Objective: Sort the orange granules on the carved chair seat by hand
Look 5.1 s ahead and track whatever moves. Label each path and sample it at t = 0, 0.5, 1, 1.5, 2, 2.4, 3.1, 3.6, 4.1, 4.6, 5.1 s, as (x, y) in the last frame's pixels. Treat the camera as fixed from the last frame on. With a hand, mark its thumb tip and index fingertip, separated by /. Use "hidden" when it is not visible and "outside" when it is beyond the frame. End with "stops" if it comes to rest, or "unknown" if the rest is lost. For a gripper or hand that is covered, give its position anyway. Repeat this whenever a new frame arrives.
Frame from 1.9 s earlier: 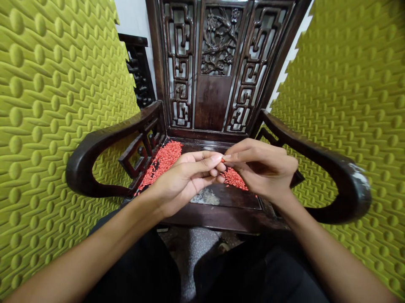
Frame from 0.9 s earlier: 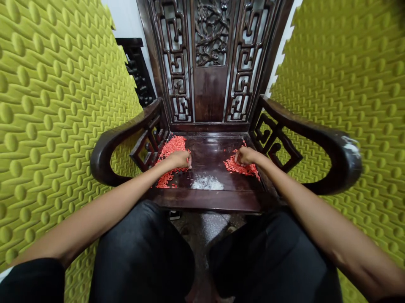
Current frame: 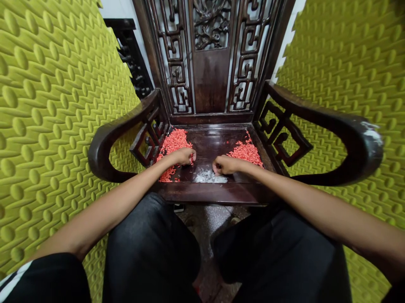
small orange plastic piece: hidden hidden hidden hidden (203, 148) (201, 133) (208, 152) (211, 153) (209, 152) (209, 155) (244, 143)
left hand: (187, 163)/(194, 162) (194, 155)/(200, 154) (202, 153)/(205, 150) (203, 151)/(203, 147) (205, 151)/(203, 147) (206, 135)/(202, 131) (209, 151)/(207, 150) (212, 152)/(208, 154) (211, 151)/(206, 154) (211, 152)/(208, 157) (245, 132)/(246, 148)
right hand: (220, 173)/(217, 175) (219, 170)/(215, 173) (214, 167)/(212, 168) (213, 169)/(211, 170) (218, 169)/(211, 170) (213, 155)/(212, 156) (216, 147)/(211, 143) (218, 150)/(211, 144) (215, 152)/(207, 149) (212, 157)/(212, 159) unknown

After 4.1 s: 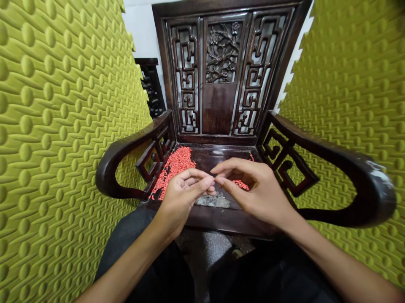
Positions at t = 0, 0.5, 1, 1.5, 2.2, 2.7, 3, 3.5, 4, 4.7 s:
small orange plastic piece: (214, 179) (214, 182) (249, 177) (245, 171) (220, 177) (235, 165) hidden hidden hidden hidden
left hand: (216, 179)/(211, 180) (216, 180)/(212, 183) (250, 170)/(251, 179) (247, 165)/(242, 173) (223, 176)/(220, 178) (233, 193)/(229, 193) (248, 228)/(248, 233) (242, 229)/(242, 231) (236, 232)/(236, 232) (220, 213)/(226, 214)
right hand: (219, 180)/(212, 175) (216, 184)/(217, 186) unknown

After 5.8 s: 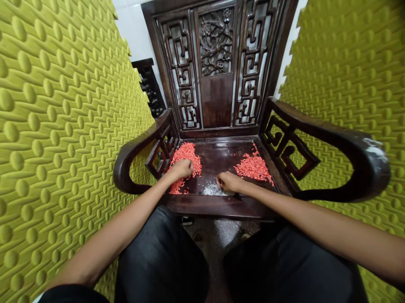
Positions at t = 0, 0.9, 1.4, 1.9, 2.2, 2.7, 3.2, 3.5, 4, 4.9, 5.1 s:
small orange plastic piece: hidden hidden hidden hidden (205, 158) (210, 149) (215, 153) (217, 154) (222, 154) stops
left hand: (194, 170)/(192, 170) (193, 165)/(196, 166) (195, 166)/(198, 167) (203, 164)/(202, 164) (207, 158)/(205, 158) (211, 151)/(210, 149) (221, 157)/(216, 152) (221, 154)/(218, 153) (223, 155)/(220, 153) (223, 153)/(221, 156) (225, 153)/(221, 158)
right hand: (222, 186)/(219, 188) (221, 180)/(216, 182) (220, 180)/(214, 183) (219, 180)/(213, 182) (218, 171)/(213, 173) (224, 151)/(225, 151) (224, 151)/(224, 149) (224, 153)/(224, 154) (225, 153)/(223, 155) stops

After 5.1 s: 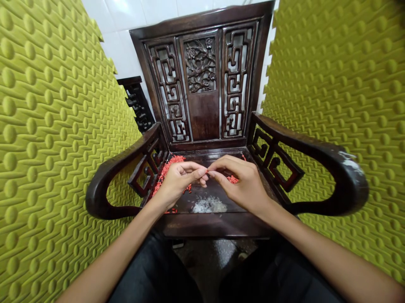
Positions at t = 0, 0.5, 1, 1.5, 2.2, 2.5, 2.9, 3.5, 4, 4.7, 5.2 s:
small orange plastic piece: hidden hidden hidden hidden hidden hidden hidden hidden (197, 179) (201, 166) (203, 166)
left hand: (210, 171)/(207, 175) (212, 173)/(210, 176) (210, 173)/(209, 176) (204, 167)/(207, 174) (192, 189)/(190, 190) (195, 189)/(192, 190) (193, 180)/(194, 182) (198, 180)/(197, 180) (200, 181)/(198, 180) (201, 166)/(199, 165) (206, 166)/(208, 163)
right hand: (212, 173)/(209, 175) (214, 174)/(210, 179) (211, 173)/(210, 177) (210, 173)/(211, 173) (231, 171)/(228, 170) (229, 169)/(231, 167) (238, 177)/(236, 175) (214, 203)/(211, 205) (216, 194)/(209, 196) (212, 168)/(214, 166) (221, 167)/(219, 167)

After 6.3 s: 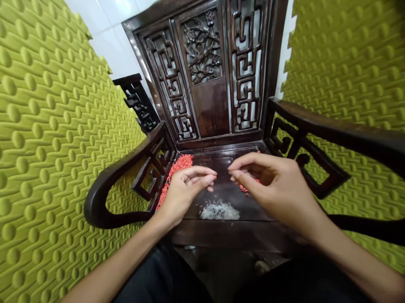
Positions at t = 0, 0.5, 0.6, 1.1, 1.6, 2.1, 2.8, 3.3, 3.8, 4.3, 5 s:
left hand: (218, 178)/(215, 175) (221, 185)/(218, 175) (222, 185)/(217, 176) (221, 187)/(216, 177) (220, 184)/(218, 179) (220, 184)/(218, 176) (219, 185)/(218, 176) (219, 184)/(217, 177) (219, 185)/(217, 179) (218, 185)/(216, 171) (186, 200)/(183, 195)
right hand: (230, 173)/(229, 174) (224, 180)/(221, 174) (223, 181)/(221, 174) (221, 183)/(218, 177) (219, 183)/(221, 183) (219, 180)/(222, 182) (213, 187)/(222, 184) (216, 186)/(220, 179) (213, 188)/(221, 183) (214, 186)/(219, 181) (249, 180)/(244, 178)

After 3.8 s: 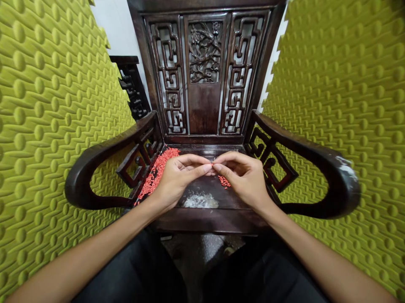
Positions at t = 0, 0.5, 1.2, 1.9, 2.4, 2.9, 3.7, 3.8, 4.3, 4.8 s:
small orange plastic piece: hidden hidden hidden hidden (186, 161) (190, 161) (196, 167) (198, 166) (204, 168) (198, 175)
left hand: (213, 168)/(211, 164) (212, 168)/(209, 159) (170, 190)/(168, 186) (175, 174)/(175, 176) (187, 162)/(189, 161) (192, 161)/(188, 161) (197, 167)/(198, 166) (199, 167)/(199, 167) (205, 165)/(206, 172) (198, 175)/(200, 178)
right hand: (210, 168)/(214, 167) (210, 167)/(212, 166) (230, 175)/(226, 173) (210, 200)/(205, 203) (203, 183)/(199, 185) (199, 189)/(200, 191) (200, 173)/(202, 176) (202, 171)/(207, 173) (205, 173)/(214, 175) (204, 178)/(210, 174)

